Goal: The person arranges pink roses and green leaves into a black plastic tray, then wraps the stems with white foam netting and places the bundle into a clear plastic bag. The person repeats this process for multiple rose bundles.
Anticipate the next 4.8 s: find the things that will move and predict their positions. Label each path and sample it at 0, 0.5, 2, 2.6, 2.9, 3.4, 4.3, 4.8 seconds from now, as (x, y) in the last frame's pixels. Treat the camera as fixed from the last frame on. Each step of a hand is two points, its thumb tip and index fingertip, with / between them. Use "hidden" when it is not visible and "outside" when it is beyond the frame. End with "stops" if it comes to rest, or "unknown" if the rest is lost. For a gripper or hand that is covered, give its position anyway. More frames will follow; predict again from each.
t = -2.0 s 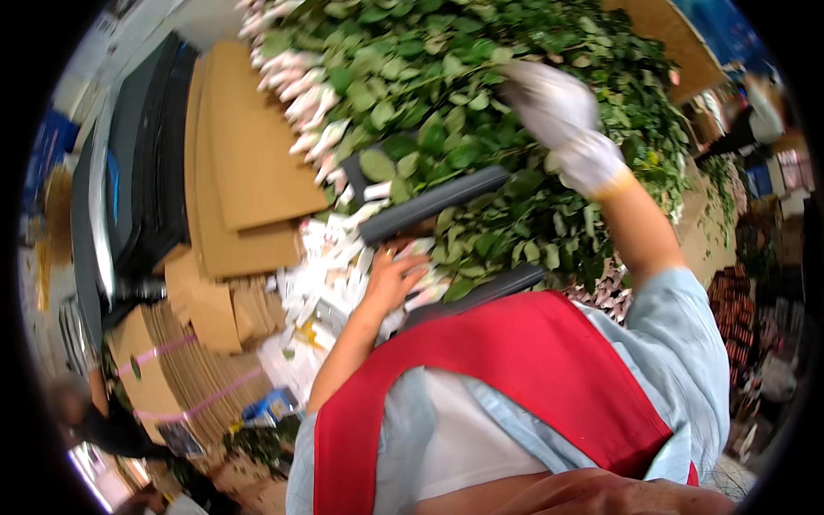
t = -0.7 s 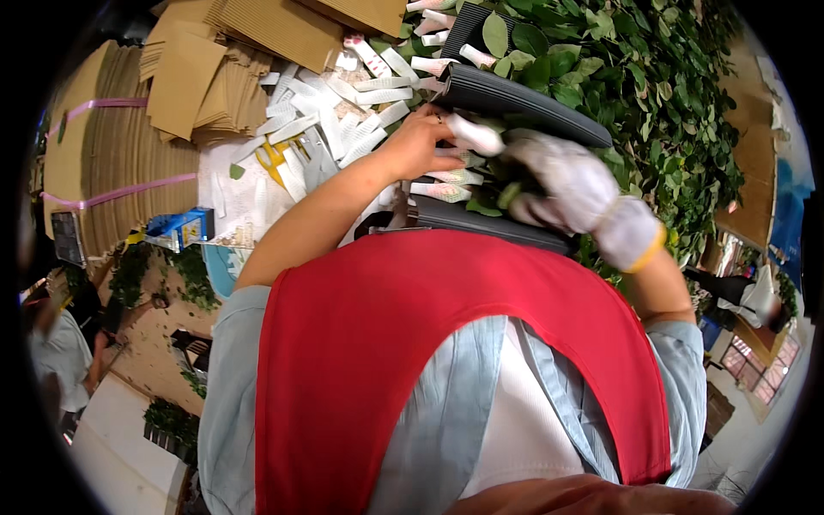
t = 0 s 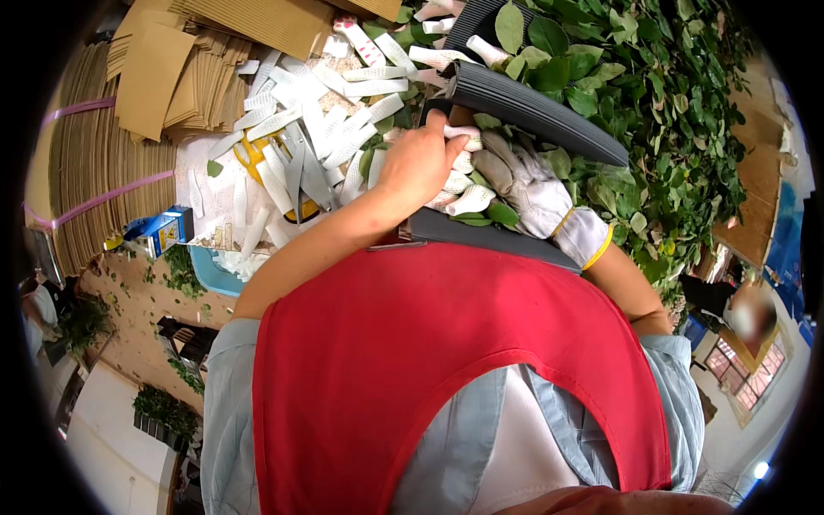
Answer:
pink rose with leafy stem: (479, 200) (470, 196) (510, 226) (464, 137) (469, 122) stops
white foam net sleeves: (457, 154) (321, 146) hidden hidden hidden hidden hidden hidden
left hand: (457, 134)/(437, 131) (341, 167)/(324, 123) (449, 174)/(471, 141) (447, 174)/(462, 142) (443, 170)/(457, 132) (452, 178)/(458, 136) (438, 192)/(447, 155) (440, 192)/(450, 152)
right hand: (495, 189)/(475, 156) (493, 196)/(476, 154) (547, 218)/(547, 211) (494, 142)/(495, 130) (518, 160)/(513, 122) (495, 168)/(486, 135) (478, 164)/(480, 144) (480, 188)/(488, 178)

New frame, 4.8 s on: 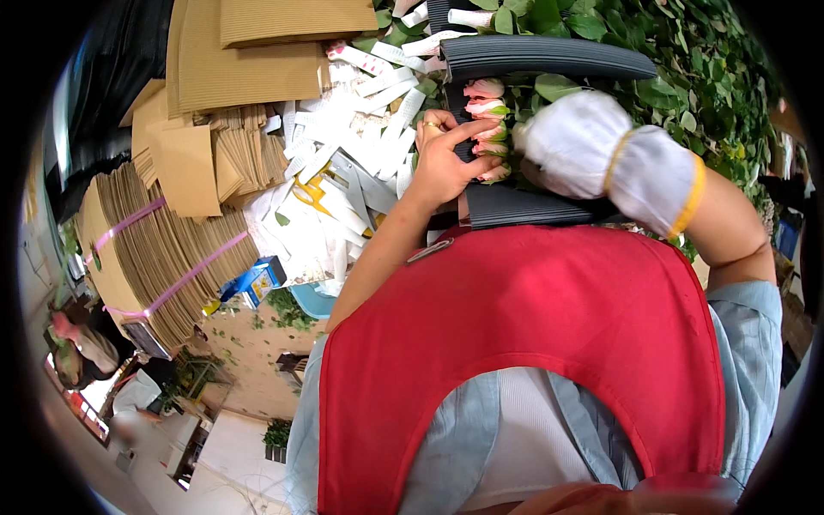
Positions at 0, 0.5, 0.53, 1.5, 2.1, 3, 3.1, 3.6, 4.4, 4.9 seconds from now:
black corrugated wrapping sheet: (541, 122) (541, 122) (541, 122) (556, 50) (553, 64) stops
smooth black liner sheet: hidden hidden hidden hidden (612, 212) (567, 169) (571, 171) (556, 165) (552, 148) (561, 181)
small brown cardboard piece: hidden hidden hidden hidden hidden hidden hidden hidden (277, 202) (515, 124)
left hand: (496, 167)/(490, 125) (486, 163)/(487, 122) (487, 163)/(487, 122) (492, 158)/(490, 115) (489, 149)/(484, 121) (469, 146)/(479, 124) (472, 153)/(482, 126) (475, 181)/(489, 167) (486, 180)/(496, 169) (468, 208)/(486, 185)
right hand: (530, 151)/(534, 138) (539, 168)/(544, 164) (538, 169)/(542, 165) unknown

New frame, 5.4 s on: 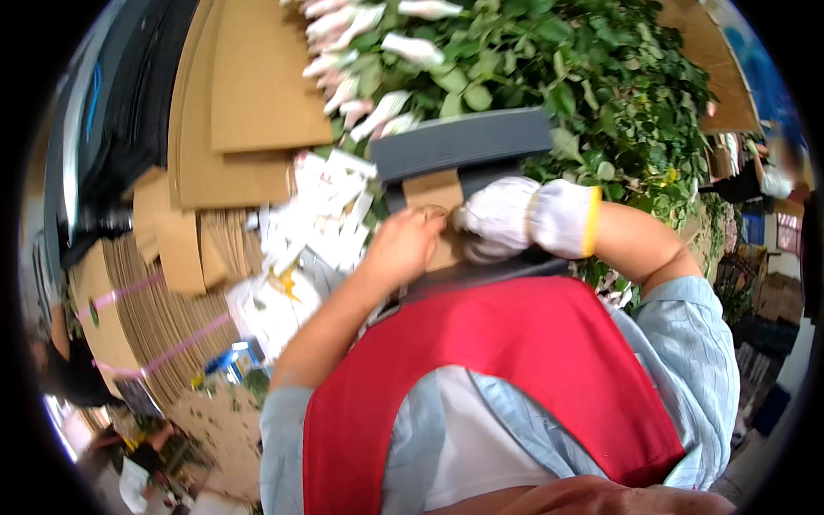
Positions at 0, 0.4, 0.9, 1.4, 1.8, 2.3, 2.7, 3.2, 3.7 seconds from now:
pink rose with leafy stem: (457, 10) (473, 19) hidden hidden hidden hidden hidden hidden hidden
pink rose with leafy stem: hidden hidden hidden outside (539, 77) (501, 237) stops
left hand: (429, 237)/(437, 230) (438, 259)/(449, 234) (441, 252)/(447, 220) (437, 255)/(447, 241) (426, 246)/(433, 229) (424, 262)/(442, 244) (428, 275)/(447, 261) (423, 265)/(434, 248) (422, 271)/(432, 252)
right hand: (473, 234)/(474, 224) (560, 45)/(548, 13) (522, 148)/(506, 127) outside (688, 103)/(685, 80) (625, 137)/(617, 125) outside (540, 140)/(526, 125) (500, 6)/outside

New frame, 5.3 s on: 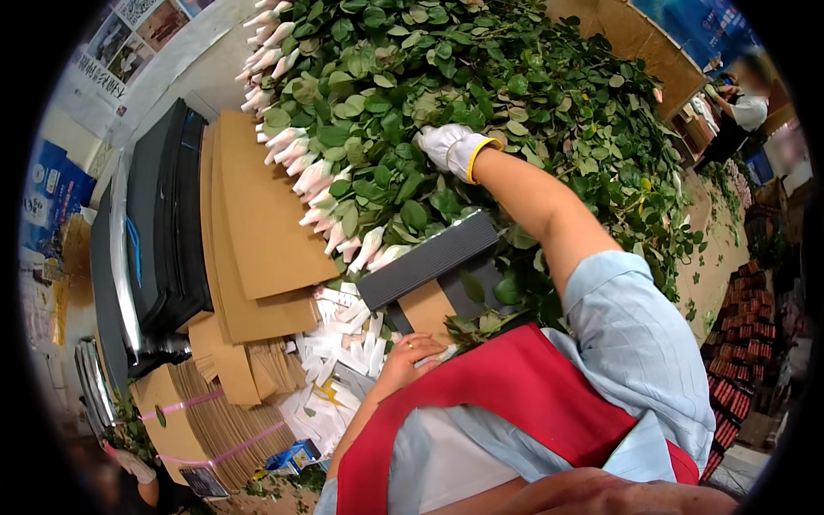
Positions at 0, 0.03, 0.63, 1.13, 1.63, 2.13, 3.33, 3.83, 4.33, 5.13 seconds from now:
small bunch of pink roses: (380, 174) (380, 174) (372, 159) (323, 110) (404, 149) (441, 303) (475, 304) stops
pink rose with leafy stem: hidden hidden hidden hidden hidden hidden (359, 178) (480, 44) (418, 59) (310, 103)
left hand: (435, 365)/(441, 351) (436, 364)/(441, 350) (427, 359)/(435, 345) (433, 361)/(437, 345) (436, 360)/(441, 343) (432, 355)/(435, 343) (428, 354)/(428, 342) (428, 349)/(430, 322) stops
right hand: (436, 152)/(427, 143) (439, 153)/(432, 144) (423, 129)/(421, 117) (420, 86)/(409, 73) (576, 111)/(554, 82) (466, 309)/(454, 296) (432, 195)/(402, 174) (527, 55)/(513, 44) outside (386, 21)/(382, 18)

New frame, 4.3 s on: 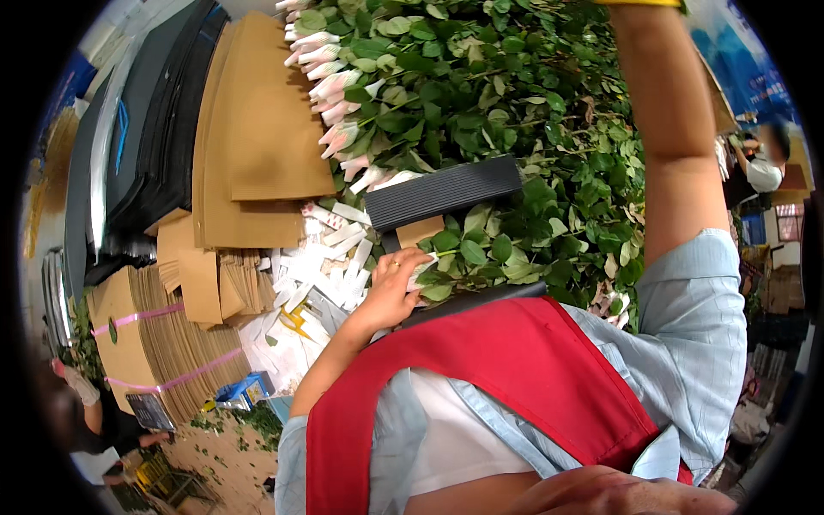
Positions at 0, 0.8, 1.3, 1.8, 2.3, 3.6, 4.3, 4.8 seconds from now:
pink rose with leafy stem: (500, 1) (378, 1) (408, 30) hidden hidden hidden hidden hidden
pink rose with leafy stem: hidden hidden hidden hidden hidden hidden (397, 69) (422, 14)
right hand: outside outside (460, 66)/(460, 65) (508, 166)/(497, 163) (418, 50)/(418, 48) (481, 82)/(482, 76) (454, 70)/(456, 55) (470, 38)/(459, 37)

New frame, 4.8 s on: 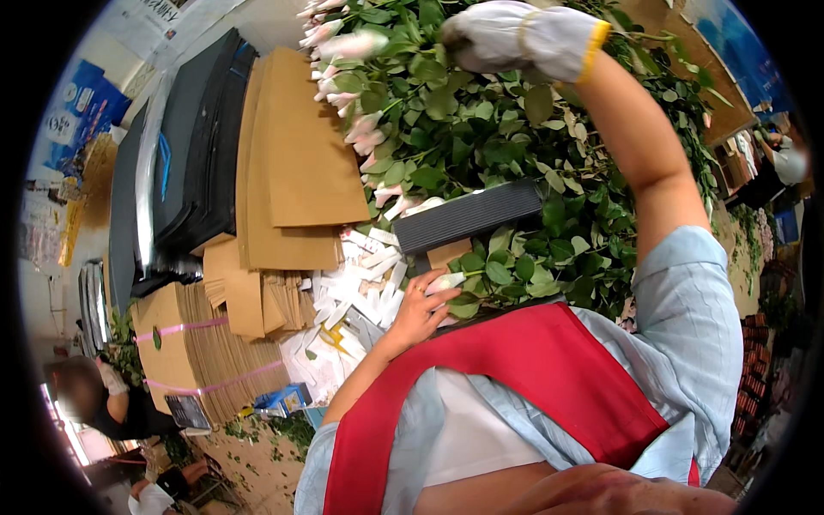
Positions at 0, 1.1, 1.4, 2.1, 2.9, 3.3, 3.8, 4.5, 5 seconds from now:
pink rose with leafy stem: hidden hidden hidden (342, 151) (483, 170) (450, 178) hidden hidden hidden
pink rose with leafy stem: hidden hidden hidden hidden hidden (404, 104) (321, 201) (507, 244) (455, 110)
left hand: (443, 311)/(455, 294) (448, 311)/(444, 276) (449, 317)/(452, 285) (437, 311)/(442, 280) (441, 303)/(442, 269) (446, 312)/(447, 282) (442, 311)/(445, 280) (444, 304)/(447, 272) (452, 311)/(453, 277)
right hand: (472, 67)/(463, 66) outside outside (392, 108)/(399, 106) (555, 160)/(551, 154) (477, 103)/(471, 99) (411, 143)/(411, 133) (589, 234)/(573, 226) (535, 103)/(511, 90)

